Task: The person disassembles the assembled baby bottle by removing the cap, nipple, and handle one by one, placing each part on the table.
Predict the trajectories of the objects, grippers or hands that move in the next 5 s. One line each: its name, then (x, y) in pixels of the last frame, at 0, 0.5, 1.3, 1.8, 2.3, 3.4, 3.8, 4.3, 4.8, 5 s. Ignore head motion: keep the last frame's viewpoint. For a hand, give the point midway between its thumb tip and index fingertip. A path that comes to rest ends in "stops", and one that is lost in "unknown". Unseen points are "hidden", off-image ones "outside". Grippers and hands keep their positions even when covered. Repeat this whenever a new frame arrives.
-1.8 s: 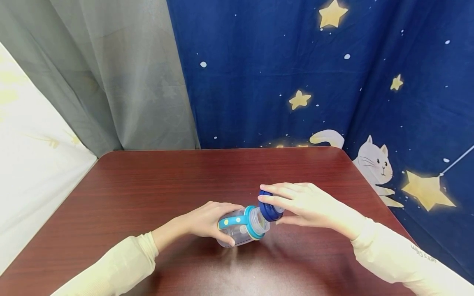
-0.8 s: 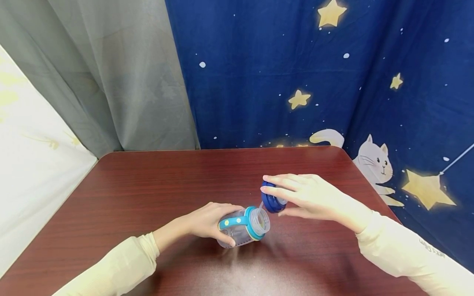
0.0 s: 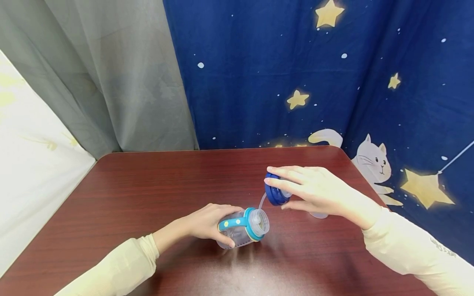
blue nipple collar with straw: (278, 189) (280, 184) (281, 178) (284, 172) (291, 168) (305, 168) (306, 173) (311, 177) (314, 183) (315, 185)
right hand: (269, 197) (271, 191) (272, 185) (275, 178) (282, 175) (296, 175) (298, 179) (302, 184) (307, 187) (308, 189)

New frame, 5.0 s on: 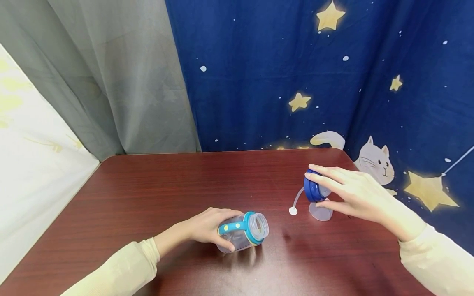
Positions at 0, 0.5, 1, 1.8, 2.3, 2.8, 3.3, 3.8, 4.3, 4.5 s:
blue nipple collar with straw: (317, 187) (319, 191) (321, 197) (322, 206) (324, 210) (325, 212) (329, 215) (331, 226) (331, 232) (331, 233)
right hand: (310, 190) (312, 195) (313, 201) (313, 211) (316, 214) (317, 216) (321, 220) (323, 230) (323, 236) (323, 238)

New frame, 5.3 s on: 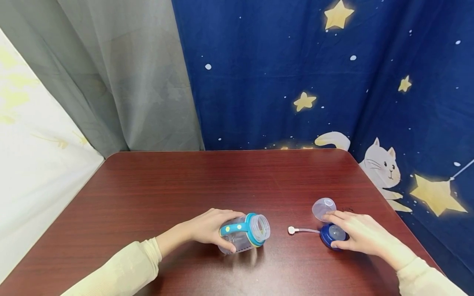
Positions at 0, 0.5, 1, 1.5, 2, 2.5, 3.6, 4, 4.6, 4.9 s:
turquoise and yellow handle ring: (249, 229) (249, 228) (250, 227) (251, 229) (253, 230) (253, 230) (255, 229) (258, 228) (264, 223) (268, 218)
right hand: (322, 232) (288, 231) (273, 240) (267, 239) (264, 238) (265, 235) (266, 235) (270, 234) (275, 228) (279, 226)

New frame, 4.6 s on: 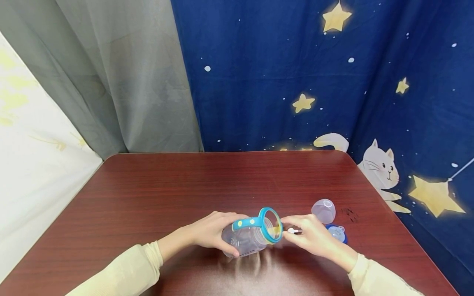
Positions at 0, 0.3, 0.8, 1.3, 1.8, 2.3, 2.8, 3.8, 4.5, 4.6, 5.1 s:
turquoise and yellow handle ring: (264, 224) (268, 220) (272, 216) (276, 212) (279, 206) (281, 199) (286, 186) (282, 162) (276, 158) (276, 158) (272, 159)
right hand: (276, 230) (279, 227) (282, 224) (285, 220) (291, 214) (293, 206) (297, 196) (293, 174) (287, 171) (286, 171) (282, 172)

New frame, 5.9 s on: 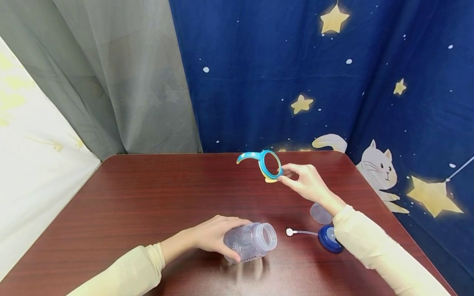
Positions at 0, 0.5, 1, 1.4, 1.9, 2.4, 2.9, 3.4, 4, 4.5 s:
turquoise and yellow handle ring: (264, 164) (263, 167) (262, 169) (262, 170) (264, 170) (264, 174) (265, 177) (264, 182) (263, 186) (263, 188)
right hand: (274, 176) (272, 178) (270, 181) (270, 182) (270, 184) (268, 188) (270, 192) (268, 196) (267, 200) (267, 203)

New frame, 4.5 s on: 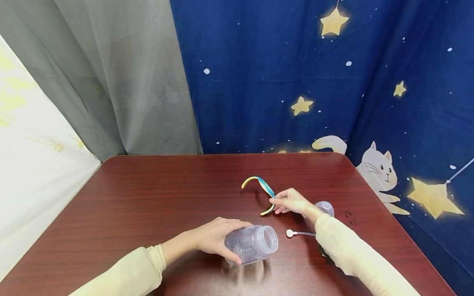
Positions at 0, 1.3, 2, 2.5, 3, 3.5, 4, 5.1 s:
right hand: (268, 205) (267, 204) (271, 200) (275, 194) (275, 192) (276, 192) (279, 193) (281, 201)

